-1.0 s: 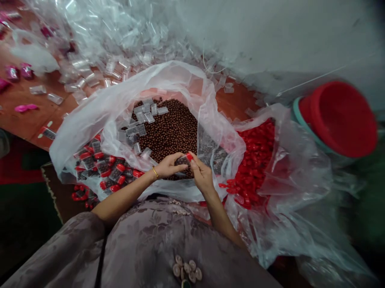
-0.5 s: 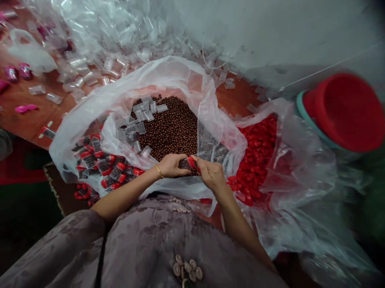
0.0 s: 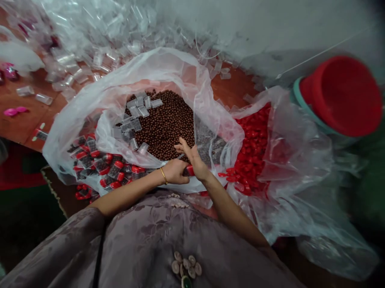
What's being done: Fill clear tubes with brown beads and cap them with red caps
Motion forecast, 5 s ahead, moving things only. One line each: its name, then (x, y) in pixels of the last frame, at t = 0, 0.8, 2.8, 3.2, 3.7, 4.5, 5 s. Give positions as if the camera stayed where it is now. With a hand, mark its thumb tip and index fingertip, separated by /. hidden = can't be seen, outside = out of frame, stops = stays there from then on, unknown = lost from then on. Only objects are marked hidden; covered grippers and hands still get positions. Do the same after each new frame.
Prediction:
clear plastic tube: (185, 171) (177, 184) hidden hidden hidden hidden hidden
red cap: (191, 170) (182, 184) hidden hidden hidden hidden hidden
large translucent bag of brown beads: (164, 122) (164, 122) (164, 122) (168, 132) (164, 132) (166, 126) (166, 126)
clear plastic tube: hidden hidden hidden hidden (151, 126) (156, 140) (161, 136)
left hand: (186, 178)/(184, 175) (176, 191)/(176, 184) (152, 101)/(150, 96) (155, 115)/(156, 109) (149, 128)/(152, 124) (159, 142)/(159, 144) (165, 140)/(164, 135)
right hand: (194, 145)/(178, 138) (180, 158)/(165, 152) (158, 95)/(161, 81) (179, 90)/(179, 90) (186, 101)/(188, 93) (169, 131)/(170, 125) (169, 139)/(161, 131)

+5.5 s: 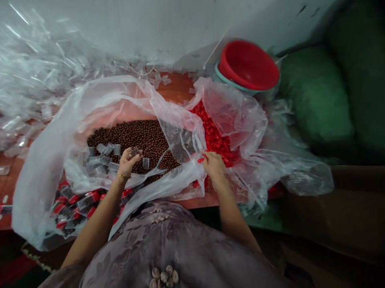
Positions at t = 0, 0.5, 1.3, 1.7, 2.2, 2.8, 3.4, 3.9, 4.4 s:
clear plastic tube: (135, 152) (143, 156) (150, 172) (151, 172) (152, 173) (154, 173) (146, 184) (139, 193) hidden
red cap: (202, 159) (205, 154) (152, 165) (153, 167) (155, 168) (157, 170) (148, 180) (142, 188) hidden
left hand: (140, 155)/(135, 149) (149, 159)/(146, 153) (157, 173)/(155, 168) (155, 167)/(150, 160) unknown
right hand: (205, 157)/(202, 152) (203, 155)/(206, 153) (154, 167)/(147, 160) (153, 174)/(143, 165) unknown

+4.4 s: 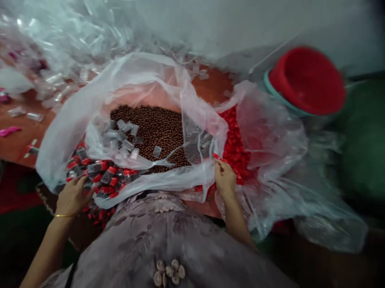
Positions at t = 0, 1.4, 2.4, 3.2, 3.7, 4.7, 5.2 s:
clear plastic tube: (157, 151) (168, 139) (161, 144) (165, 151) (166, 152) (173, 164) (164, 175)
red cap: (217, 157) (183, 142) (180, 132) (173, 144) (171, 147) (178, 162) (169, 175)
right hand: (217, 165)/(214, 161) (185, 145)/(181, 145) (176, 137)/(174, 136) (178, 146)/(175, 143) (179, 152)/(172, 144) (184, 147)/(172, 143) (179, 155)/(168, 146)

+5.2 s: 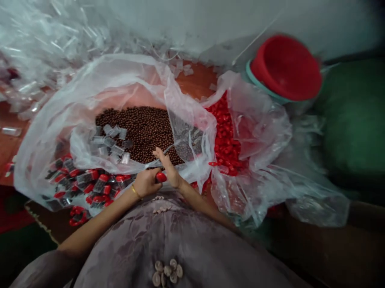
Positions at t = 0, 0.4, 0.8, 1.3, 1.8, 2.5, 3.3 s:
clear plastic tube: hidden hidden (126, 155) (140, 150) (149, 143) (157, 148) (158, 154)
red cap: (214, 164) (214, 163) (193, 151) (166, 148) (149, 131) (152, 137) (157, 148)
right hand: (168, 156)/(158, 147) (216, 165)/(215, 160) (192, 154)/(193, 149) (166, 151)/(166, 147) (149, 133)/(151, 133) unknown

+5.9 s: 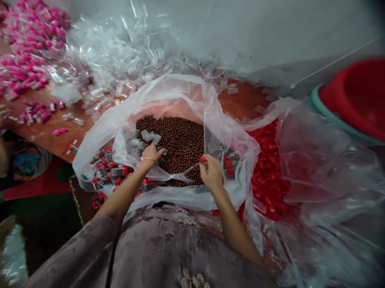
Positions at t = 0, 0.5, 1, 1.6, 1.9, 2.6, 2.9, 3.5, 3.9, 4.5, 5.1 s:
clear plastic tube: (162, 152) (168, 150) (174, 154) (172, 151) (179, 154) (186, 166) (188, 168) (191, 178) (190, 182) (189, 181) hidden
red cap: (203, 160) (175, 144) (182, 127) (178, 142) (199, 148) (194, 162) (197, 166) (200, 178) (199, 181) (193, 180) (196, 193)
left hand: (164, 150)/(156, 150) (173, 155)/(169, 148) (177, 156)/(170, 159) (176, 155)/(175, 152) (182, 158)/(180, 152) (191, 172)/(193, 165) (194, 174)/(195, 170) (200, 185)/(198, 183) (199, 193)/(196, 184) (193, 184)/(190, 182) (191, 196)/(191, 192)
right hand: (202, 162)/(201, 158) (175, 147)/(173, 147) (181, 131)/(180, 131) (178, 147)/(173, 147) (197, 152)/(193, 152) (198, 169)/(194, 158) (200, 174)/(196, 162) (200, 186)/(199, 173) (200, 188)/(197, 175) (196, 187)/(194, 177) (197, 171)/(191, 159)

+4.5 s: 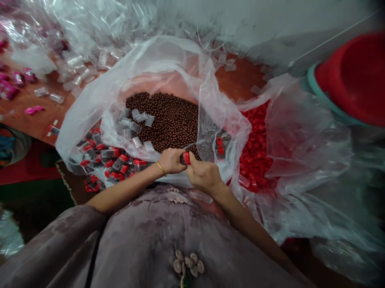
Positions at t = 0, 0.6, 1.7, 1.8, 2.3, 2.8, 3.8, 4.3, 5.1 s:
red cap: (186, 158) (189, 170) hidden hidden hidden hidden hidden hidden hidden
clear plastic tube: hidden hidden hidden (154, 141) (164, 141) (170, 137) (167, 137) (167, 140) (178, 150)
red cap: (220, 146) (220, 146) (220, 149) (220, 149) (191, 127) (181, 129) (177, 140) (181, 140) (191, 140)
left hand: (186, 162)/(183, 160) (183, 173)/(184, 170) (151, 146)/(153, 144) (155, 147)/(154, 140) (166, 144)/(162, 146) (177, 142)/(177, 138) (170, 142)/(169, 136) (174, 146)/(174, 140) (180, 154)/(184, 149)
right hand: (189, 164)/(187, 155) (191, 149)/(185, 138) (222, 149)/(218, 146) (222, 148)/(219, 146) (188, 129)/(187, 128) (179, 131)/(175, 130) (179, 143)/(178, 142) (173, 140)/(173, 137) (191, 136)/(188, 136)

